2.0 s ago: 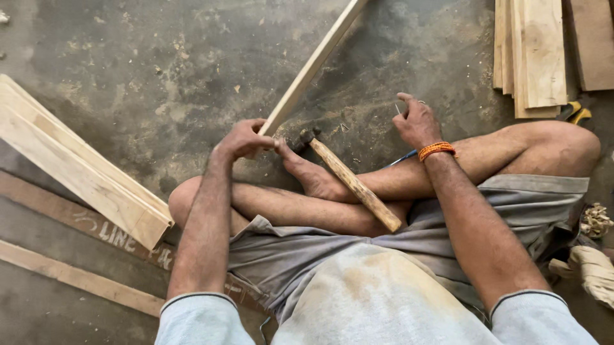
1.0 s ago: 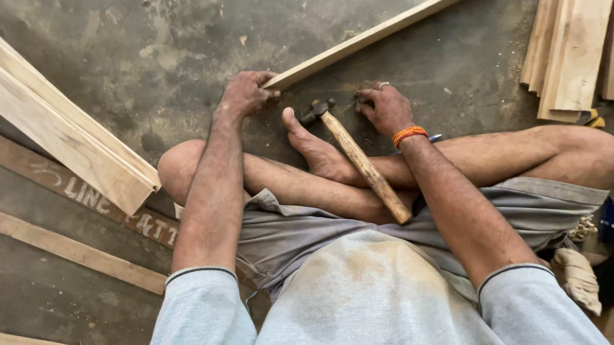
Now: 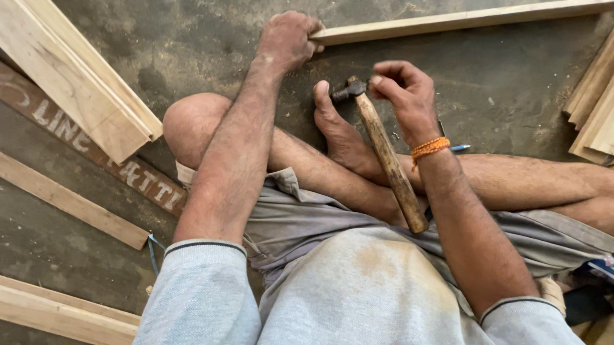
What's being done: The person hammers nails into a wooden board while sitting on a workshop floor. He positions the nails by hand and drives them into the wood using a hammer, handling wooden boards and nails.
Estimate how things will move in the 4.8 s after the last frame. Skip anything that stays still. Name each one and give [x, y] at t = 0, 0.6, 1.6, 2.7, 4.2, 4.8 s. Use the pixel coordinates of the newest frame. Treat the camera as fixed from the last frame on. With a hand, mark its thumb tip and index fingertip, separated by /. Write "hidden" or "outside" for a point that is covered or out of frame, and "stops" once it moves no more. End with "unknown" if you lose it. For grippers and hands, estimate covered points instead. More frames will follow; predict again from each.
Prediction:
long pale wooden board: [460, 20] [439, 17] [429, 18] [426, 19] [441, 20] [438, 21]
wooden-handled ball-peen hammer: [386, 153] [386, 153] [386, 153] [386, 153] [365, 87] [369, 77]
left hand: [321, 48]/[322, 32] [314, 39]/[317, 27] [317, 39]/[317, 30] [327, 27]/[320, 30] [327, 36]/[322, 33] [329, 38]/[320, 34]
right hand: [377, 79]/[379, 69] [340, 20]/[345, 14] [329, 26]/[329, 22] [327, 28]/[327, 24] [364, 110]/[381, 55] [366, 105]/[379, 51]

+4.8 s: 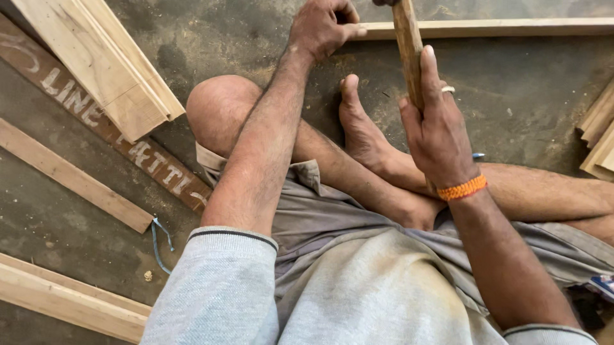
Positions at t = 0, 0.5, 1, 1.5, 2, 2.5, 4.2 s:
wooden-handled ball-peen hammer: [414, 77] [405, 83] [410, 80] [412, 77] [414, 82] [403, 84] [392, 148]
right hand: [401, 106]/[430, 51] [394, 104]/[419, 55] [398, 102]/[424, 47] [402, 99]/[428, 49] [397, 106]/[427, 58] [393, 106]/[419, 54] [421, 92]/[426, 89]

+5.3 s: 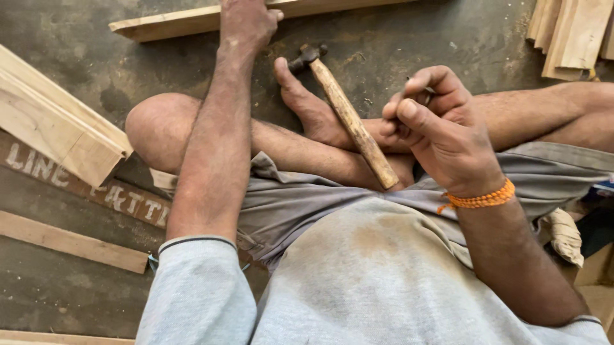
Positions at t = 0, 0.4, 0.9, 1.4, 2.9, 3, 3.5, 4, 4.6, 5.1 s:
long pale wooden board: [283, 9] [295, 13] [306, 7] [317, 9] [318, 6] [319, 6] [319, 3] [303, 10] stops
wooden-handled ball-peen hammer: [347, 115] [347, 115] [347, 115] [347, 115] [347, 115] [347, 115] [352, 122] [362, 83] [353, 67] [371, 66]
small metal nail: [420, 86] [374, 52] [333, 21] outside outside outside hidden hidden hidden outside
left hand: [282, 12]/[266, 7] [285, 13]/[275, 14] [304, 11]/[287, 13] [305, 11]/[289, 12] outside/[302, 2] outside/[303, 4] outside [310, 2]/[306, 3] [306, 1]/[303, 4] [297, 16]/outside
right hand: [412, 103]/[414, 88] [389, 96]/[384, 85] [332, 9]/[332, 4] outside outside outside [330, 120]/[344, 105] [348, 107]/[366, 58] [341, 79]/[351, 16] [355, 82]/[376, 22]

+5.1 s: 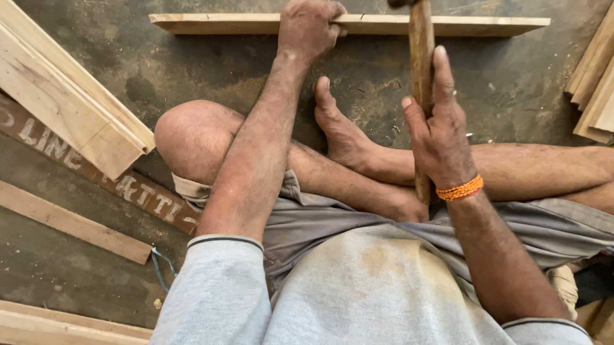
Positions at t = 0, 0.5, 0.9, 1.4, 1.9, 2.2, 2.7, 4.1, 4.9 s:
long pale wooden board: [352, 25] [353, 26] [355, 23] [359, 22] [353, 18] [356, 19] [354, 18] [314, 16] [263, 4]
wooden-handled ball-peen hammer: [422, 88] [420, 77] [418, 76] [408, 79] [404, 76] [404, 78] [394, 76] [364, 144] [364, 144]
left hand: [347, 28]/[342, 11] [347, 25]/[341, 16] [347, 25]/[341, 15] [350, 23]/[342, 13] [345, 18]/[338, 10] [346, 19]/[338, 10] [344, 17]/[340, 6] [347, 26]/outside [349, 34]/[353, 22]
right hand: [405, 101]/[443, 49] [401, 90]/[432, 39] [400, 88]/[429, 43] [398, 86]/[428, 37] [389, 88]/[418, 35] [386, 91]/[423, 43] [380, 85]/[418, 37] [401, 86]/[409, 84] [427, 108]/[439, 99]

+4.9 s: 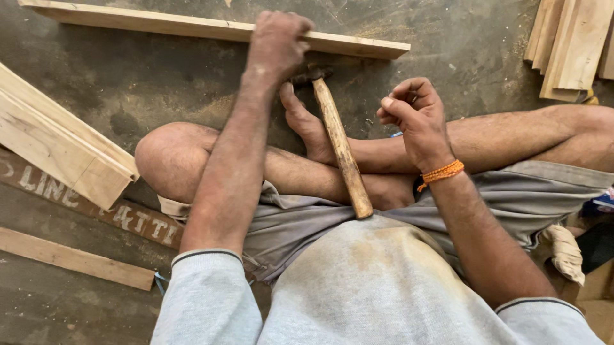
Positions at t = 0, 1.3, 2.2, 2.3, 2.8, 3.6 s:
long pale wooden board: [221, 30] [326, 41] [333, 41] [333, 41] [338, 42] [265, 37]
left hand: [308, 42]/[310, 31] [327, 35]/[322, 29] [328, 36]/[323, 30] [328, 36]/[323, 30] [333, 33]/[329, 28] [338, 31]/[335, 28]
right hand: [389, 101]/[399, 91] [342, 30]/[344, 26] [342, 31]/[340, 28] [341, 31]/[340, 28] [337, 30]/[334, 26] [347, 40]/[340, 22]

